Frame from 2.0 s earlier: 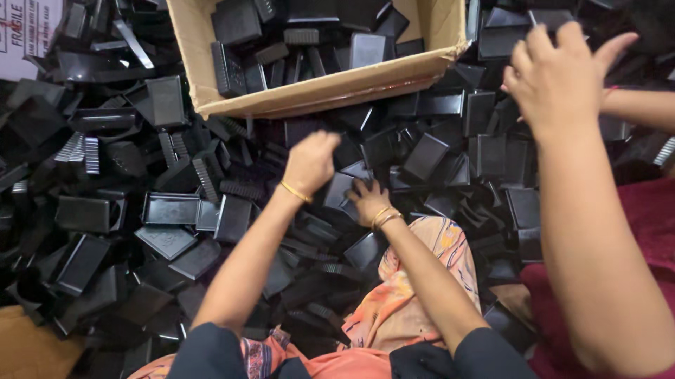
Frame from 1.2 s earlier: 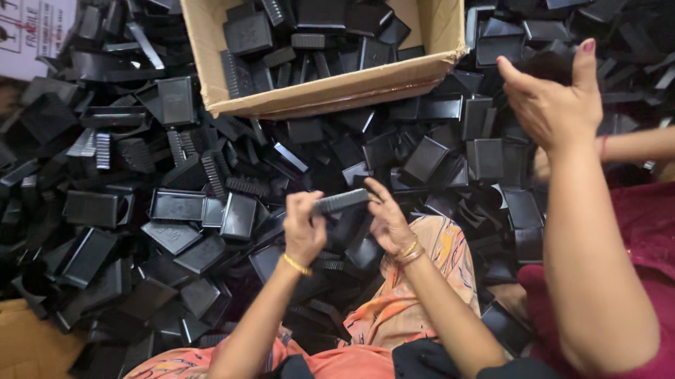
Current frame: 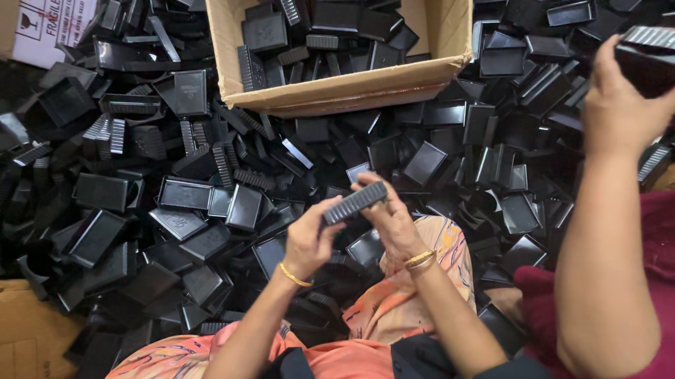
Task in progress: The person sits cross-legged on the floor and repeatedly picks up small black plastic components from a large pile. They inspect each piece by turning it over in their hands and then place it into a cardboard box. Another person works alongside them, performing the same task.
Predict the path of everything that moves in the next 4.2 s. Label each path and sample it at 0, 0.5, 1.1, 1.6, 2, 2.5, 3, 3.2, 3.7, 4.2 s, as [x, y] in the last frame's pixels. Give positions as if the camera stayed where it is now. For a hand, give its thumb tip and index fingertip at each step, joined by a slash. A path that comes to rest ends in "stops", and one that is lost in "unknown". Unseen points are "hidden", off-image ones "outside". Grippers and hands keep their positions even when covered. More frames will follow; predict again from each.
black ribbed plastic case: [354, 203] [309, 127] [250, 29] stops
black ribbed plastic case: [424, 163] [417, 157] [397, 193] [362, 196] [365, 199] [359, 202] [359, 189] [299, 51] hidden hidden
left hand: [339, 225]/[337, 201] [328, 114]/[329, 95] [341, 200]/[331, 168] [360, 229]/[352, 188] [362, 232]/[349, 196] [363, 235]/[351, 191] [338, 201]/[336, 178] [289, 116]/[278, 87] [262, 215]/[256, 201] [290, 197]/[280, 185]
right hand: [373, 208]/[372, 181] [397, 161]/[426, 137] [395, 180]/[394, 161] [372, 216]/[383, 160] [379, 220]/[388, 156] [376, 202]/[382, 160] [374, 193]/[375, 175] [378, 171]/[376, 139] [358, 174]/[365, 145] [367, 200]/[358, 180]

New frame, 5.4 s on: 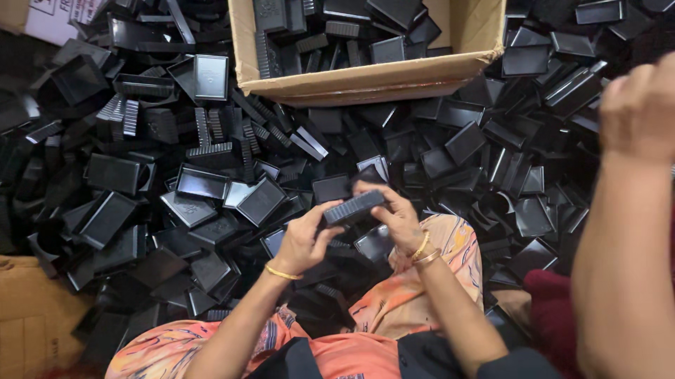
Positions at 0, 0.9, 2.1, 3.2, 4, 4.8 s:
black ribbed plastic case: hidden [372, 176] [339, 223] [363, 223] hidden hidden
black ribbed plastic case: hidden hidden hidden hidden [427, 164] [366, 205]
left hand: [341, 230]/[339, 204] [305, 153]/[305, 146] [344, 233]/[309, 197] [346, 245]/[348, 214] [350, 182]/[351, 158] [358, 228]/[357, 191]
right hand: [371, 206]/[364, 186] [363, 209]/[364, 188] [361, 247]/[369, 233] [375, 226]/[373, 204] [423, 182]/[435, 155] [382, 213]/[393, 173]

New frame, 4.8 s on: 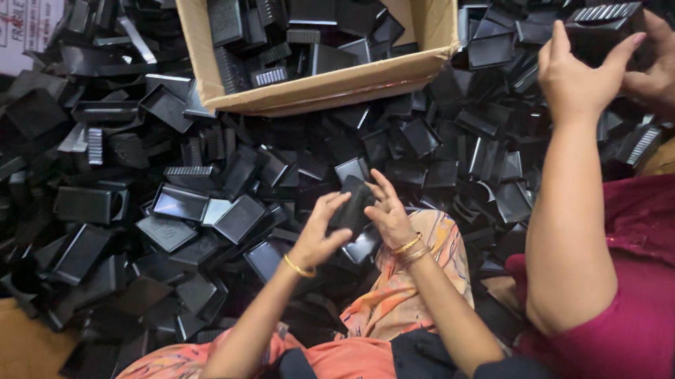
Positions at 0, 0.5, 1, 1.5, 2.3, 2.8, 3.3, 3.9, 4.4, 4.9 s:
black ribbed plastic case: [351, 206] [360, 211] [359, 204] [264, 42] hidden hidden hidden hidden hidden hidden
black ribbed plastic case: hidden hidden hidden hidden [250, 210] [247, 211] [326, 214] [333, 211] hidden hidden
left hand: [345, 229]/[340, 193] [355, 251]/[355, 216] [352, 237]/[339, 205] [261, 80]/[243, 52] [252, 203]/[221, 200] [243, 228]/[241, 217] [334, 247]/[315, 215] [317, 230]/[309, 208] [274, 233]/[269, 201] [273, 235]/[273, 203]
right hand: [367, 212]/[375, 171] [378, 226]/[383, 161] [379, 195]/[375, 169] [344, 189]/[349, 163] [317, 177]/[306, 158] [324, 203]/[322, 158] [347, 233]/[343, 172] [355, 202]/[346, 184] [309, 215]/[327, 199] [340, 262]/[342, 249]

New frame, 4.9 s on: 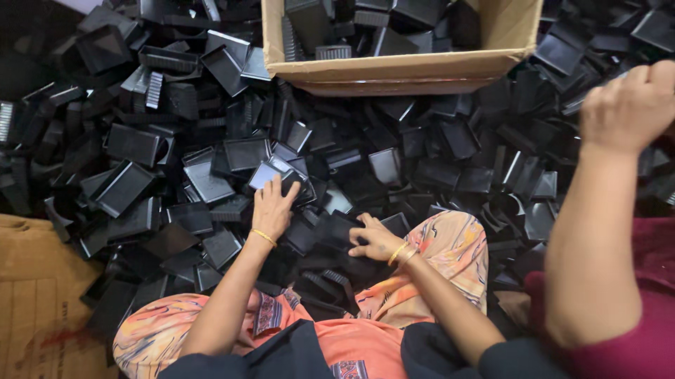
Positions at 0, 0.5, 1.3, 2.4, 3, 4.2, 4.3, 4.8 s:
black ribbed plastic case: [337, 232] [349, 212] [353, 210] hidden hidden hidden hidden hidden
black ribbed plastic case: hidden hidden hidden [425, 170] [398, 181] [371, 209] [372, 206] [376, 195]
left hand: [290, 214]/[297, 183] [346, 243]/[351, 209] [339, 220]/[338, 197] [338, 194]/[332, 180] [335, 198]/[315, 177] [369, 238]/[371, 206] [370, 244]/[369, 202] [353, 219]/[351, 184]
right hand: [351, 253]/[355, 240] [360, 238]/[373, 182] [368, 218]/[372, 185] [429, 184]/[425, 162] [409, 204]/[412, 188] [393, 225]/[411, 166] [402, 201]/[414, 168] [390, 198]/[395, 183]

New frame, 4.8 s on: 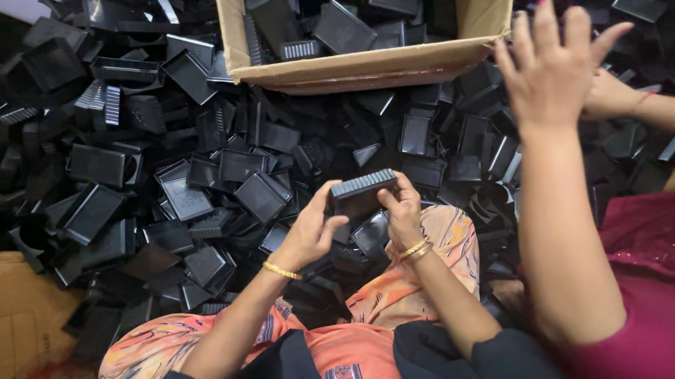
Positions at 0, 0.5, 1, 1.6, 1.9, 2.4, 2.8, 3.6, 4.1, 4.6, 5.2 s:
black ribbed plastic case: [363, 192] [374, 191] [349, 37] hidden hidden hidden hidden hidden hidden hidden hidden
black ribbed plastic case: hidden hidden hidden [364, 209] [339, 204] [352, 203] [369, 160] hidden hidden hidden hidden
black ribbed plastic case: hidden hidden hidden hidden hidden hidden hidden [372, 201] [371, 224] [360, 207] [351, 133]
left hand: [340, 218]/[335, 184] [337, 205]/[343, 174] [316, 80]/[317, 47] [324, 182]/[313, 157] [332, 216]/[323, 185] [351, 243]/[341, 194] [328, 164]/[341, 138] [352, 187]/[351, 191] [364, 255]/[366, 215] [365, 239]/[354, 191] [327, 152]/[328, 127]
right hand: [377, 193]/[382, 177] [388, 196]/[392, 188] [392, 190]/[412, 164] [367, 224]/[366, 197] [355, 216]/[354, 177] [362, 206]/[364, 166] [380, 180]/[392, 149] [410, 190]/[401, 176] [386, 194]/[364, 181] [379, 204]/[381, 167] [384, 178]/[400, 146]

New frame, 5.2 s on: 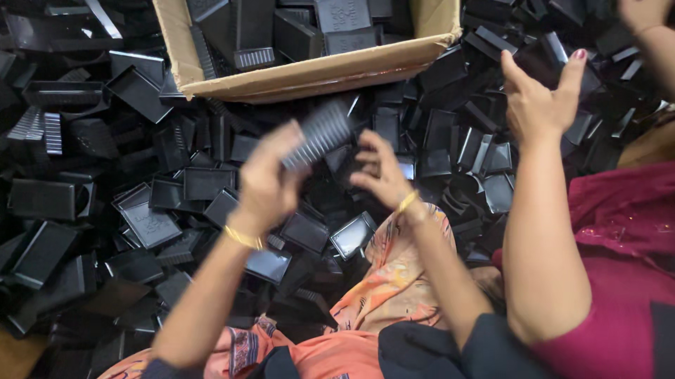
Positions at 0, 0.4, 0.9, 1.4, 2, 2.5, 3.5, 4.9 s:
black ribbed plastic case: hidden [389, 147] [395, 155] [349, 192] [334, 208] [339, 198] hidden hidden
black ribbed plastic case: hidden hidden hidden hidden hidden hidden [301, 178] [328, 199]
left hand: [295, 158]/[293, 133] [352, 159]/[353, 145] [346, 126]/[328, 104] [316, 220]/[310, 200] [345, 236]/[331, 196] [319, 213]/[315, 189] [286, 189]/[283, 178] [319, 218]/[311, 191]
right hand: [358, 178]/[371, 144] [373, 147]/[393, 131] [403, 163]/[428, 145] [358, 203]/[365, 155] [357, 204]/[361, 150] [351, 194]/[352, 174] [338, 198]/[332, 162] [344, 192]/[342, 174]

